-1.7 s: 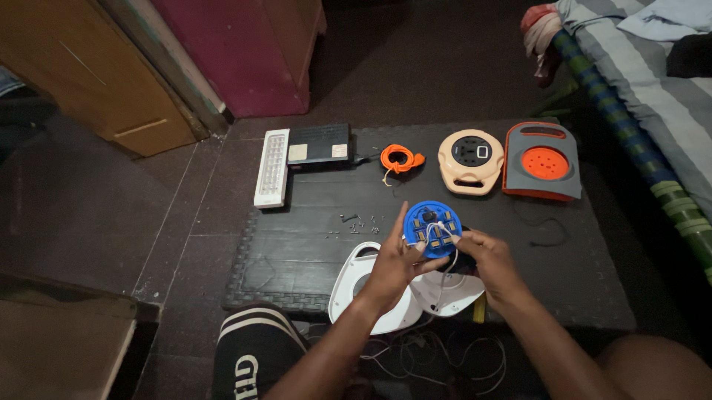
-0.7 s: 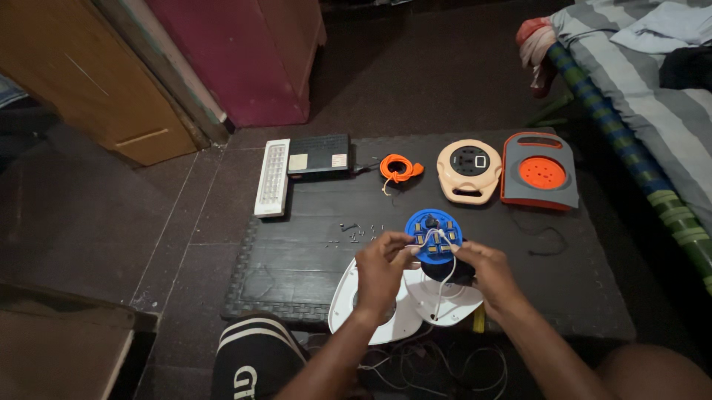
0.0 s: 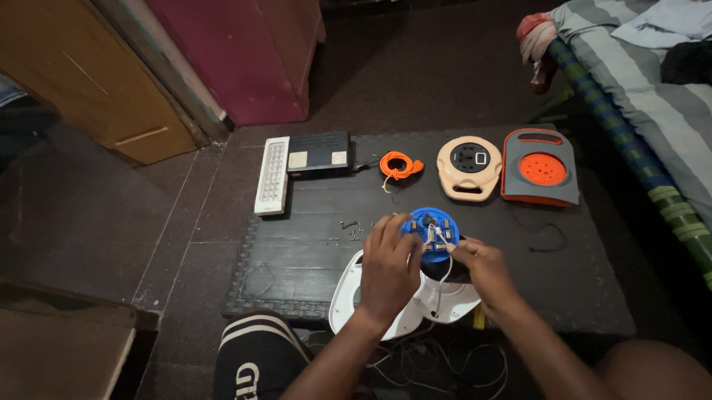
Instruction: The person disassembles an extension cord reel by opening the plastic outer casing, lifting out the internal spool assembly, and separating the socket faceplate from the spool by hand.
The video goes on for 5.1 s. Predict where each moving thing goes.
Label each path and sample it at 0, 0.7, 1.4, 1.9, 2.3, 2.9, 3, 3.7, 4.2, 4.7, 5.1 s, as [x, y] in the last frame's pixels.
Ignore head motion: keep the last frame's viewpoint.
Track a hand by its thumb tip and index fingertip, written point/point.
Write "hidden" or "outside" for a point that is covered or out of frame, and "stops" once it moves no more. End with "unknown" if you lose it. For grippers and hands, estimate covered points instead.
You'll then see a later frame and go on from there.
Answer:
blue round socket faceplate: [432, 234] [429, 237] [419, 247] [418, 247] [416, 250] [420, 248] stops
black plastic spool hub: [447, 270] [455, 260] [450, 251] [449, 251] [448, 248] [452, 250] [452, 251] [443, 275] stops
left hand: [422, 247]/[417, 242] [415, 248]/[416, 241] [407, 248]/[403, 238] [408, 246]/[402, 246] [403, 246]/[401, 254] [407, 245]/[404, 240] [408, 247]/[404, 239] [418, 251]/[412, 232] stops
right hand: [451, 248]/[442, 254] [442, 254]/[447, 247] [435, 261]/[437, 254] [433, 262]/[436, 251] [433, 265]/[437, 257] [435, 261]/[439, 255] [436, 264]/[439, 259] [443, 257]/[440, 256] [438, 255]/[433, 269] [439, 252]/[429, 262] [437, 248]/[436, 254]

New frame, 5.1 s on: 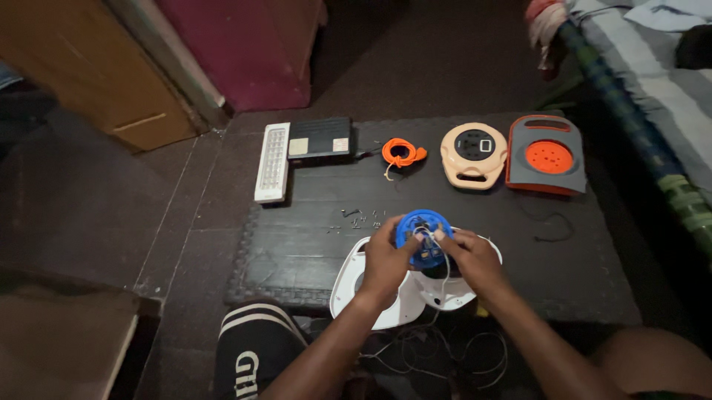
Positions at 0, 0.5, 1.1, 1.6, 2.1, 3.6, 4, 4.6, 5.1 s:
blue round socket faceplate: [424, 237] [408, 230] [404, 233] [403, 235] [408, 235] [401, 242] [400, 245] [403, 244] [412, 245]
black plastic spool hub: [442, 269] [449, 243] [441, 232] [442, 238] [459, 263] [430, 239] [429, 248] [429, 240] [436, 237]
left hand: [422, 237]/[417, 219] [407, 226]/[398, 219] [402, 226]/[393, 218] [405, 236]/[399, 221] [401, 234]/[405, 221] [409, 236]/[404, 233] [405, 235]/[402, 231] [400, 240]/[410, 231] [393, 217]/[427, 231]
right hand: [439, 236]/[438, 243] [440, 246]/[446, 243] [426, 261]/[434, 255] [453, 234]/[442, 219] [443, 241]/[450, 238] [416, 261]/[424, 213] [418, 278]/[417, 213] [412, 265]/[428, 201] [422, 251]/[430, 201]

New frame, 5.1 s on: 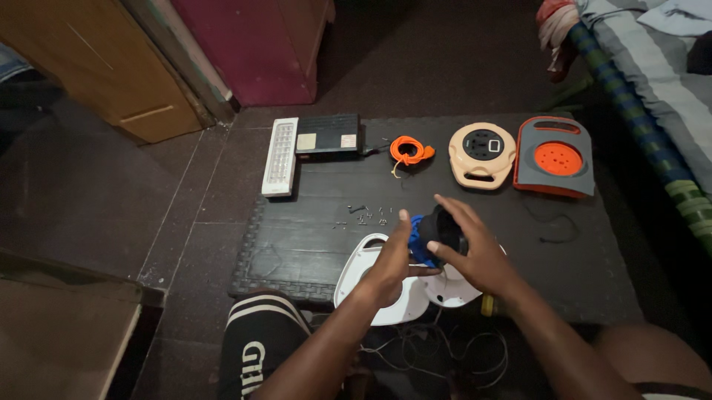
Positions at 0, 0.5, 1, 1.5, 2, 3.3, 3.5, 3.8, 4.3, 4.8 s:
blue round socket faceplate: [417, 241] [421, 237] [423, 236] [425, 239] [420, 241] [418, 252] [417, 250] [409, 257] [405, 261] [403, 262]
black plastic spool hub: [442, 233] [444, 231] [448, 232] [451, 231] [442, 235] [433, 244] [433, 243] [425, 248] [420, 254] [413, 251]
left hand: [400, 212]/[432, 228] [424, 233]/[434, 219] [437, 263]/[412, 203] [441, 276]/[410, 199] [438, 276]/[411, 203] [401, 225]/[418, 212] [405, 225]/[418, 208] [393, 220]/[424, 225] [402, 226]/[425, 232] [397, 229]/[418, 231]
right hand: [428, 246]/[436, 197] [437, 236]/[441, 196] [438, 231]/[444, 198] [435, 242]/[440, 196] [430, 237]/[432, 204] [427, 242]/[421, 216] [431, 240]/[424, 210] [422, 252]/[419, 221] [419, 258]/[413, 228] [416, 258]/[404, 228]

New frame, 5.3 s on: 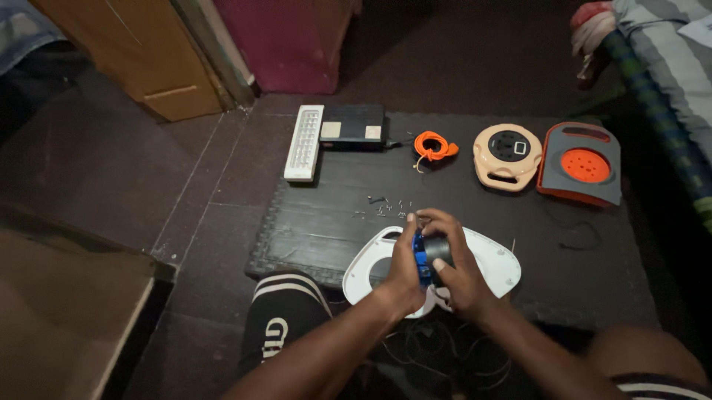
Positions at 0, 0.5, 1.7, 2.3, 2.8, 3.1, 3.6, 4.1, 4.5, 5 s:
blue round socket faceplate: [422, 258] [418, 260] [421, 252] [424, 251] [423, 252] [429, 241] [430, 234] [432, 239] [435, 237] [438, 245]
black plastic spool hub: [437, 252] [433, 249] [435, 244] [435, 241] [437, 247] [450, 238] [451, 231] [456, 234] stops
left hand: [408, 217]/[439, 226] [412, 215]/[443, 227] [417, 218]/[435, 221] [414, 217]/[435, 219] [415, 218]/[433, 220] [423, 207]/[447, 195] [420, 203]/[436, 200] [418, 205]/[433, 207] [417, 206]/[430, 207] [421, 207]/[440, 203]
right hand: [435, 264]/[427, 230] [434, 256]/[415, 225] [439, 239]/[417, 209] [440, 247]/[420, 213] [441, 237]/[420, 210] [468, 215]/[441, 177] [470, 213]/[444, 191] [464, 217]/[442, 196] [468, 227]/[440, 198] [469, 230]/[443, 206]

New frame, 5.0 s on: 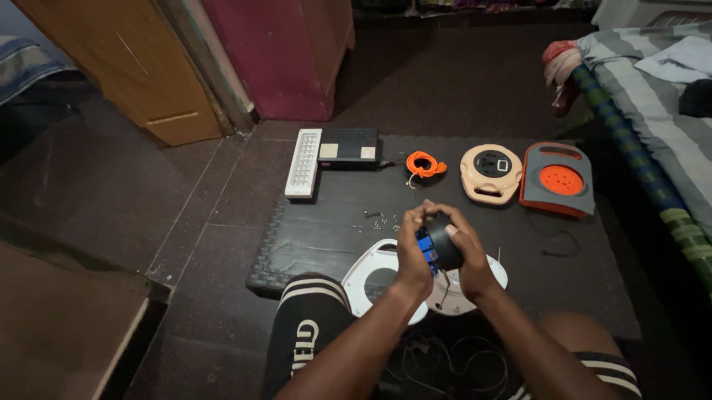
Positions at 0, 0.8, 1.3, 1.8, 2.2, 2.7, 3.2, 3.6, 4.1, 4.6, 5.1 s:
blue round socket faceplate: [426, 250] [420, 248] [424, 247] [422, 256] [418, 258] [421, 249] [396, 229] [404, 238] [403, 240] [400, 242] [396, 238]
black plastic spool hub: [444, 241] [433, 237] [441, 236] [436, 241] [430, 243] [475, 222] [448, 259] [445, 257] [451, 249] [440, 251] [439, 250]
left hand: [410, 215]/[427, 211] [408, 216]/[422, 212] [413, 213]/[432, 202] [408, 216]/[428, 211] [406, 219]/[426, 219] [407, 209]/[413, 223] [376, 206]/[385, 203] [393, 198]/[394, 202] [401, 232]/[406, 222] [399, 231]/[401, 220] [401, 226]/[397, 214]
right hand: [453, 232]/[430, 213] [435, 241]/[422, 215] [444, 245]/[427, 202] [437, 248]/[420, 204] [427, 249]/[418, 206] [494, 213]/[470, 173] [448, 230]/[433, 232] [438, 236]/[425, 230] [439, 225]/[430, 211] [427, 276]/[414, 207] [428, 269]/[411, 226]

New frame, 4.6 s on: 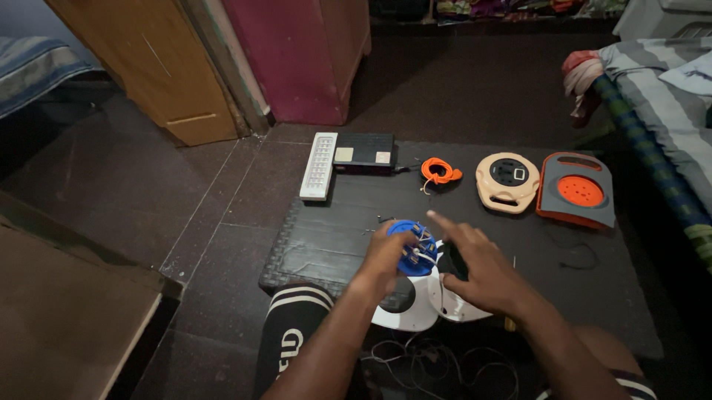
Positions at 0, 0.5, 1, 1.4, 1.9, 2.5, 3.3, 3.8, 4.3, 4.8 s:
blue round socket faceplate: [414, 248] [409, 244] [406, 232] [406, 233] [410, 230] [408, 233] [422, 241] [420, 242] [424, 249] [427, 246]
black plastic spool hub: [455, 259] [454, 257] [450, 262] [449, 270] [459, 261] [458, 260] [458, 260] [468, 251] [462, 240] [467, 241]
left hand: [413, 237]/[416, 226] [415, 232]/[411, 220] [409, 222]/[404, 213] [405, 221]/[404, 212] [410, 219]/[409, 211] [409, 234]/[404, 216] [429, 246]/[424, 210] [424, 244]/[422, 212] [425, 252]/[424, 220] [429, 244]/[428, 221]
right hand: [441, 283]/[430, 214] [442, 276]/[425, 232] [430, 263]/[437, 243] [430, 256]/[432, 253] [438, 263]/[446, 261] [439, 267]/[445, 262] [441, 270]/[443, 260] [446, 258]/[453, 248] [443, 258]/[440, 244] [448, 251]/[448, 239]

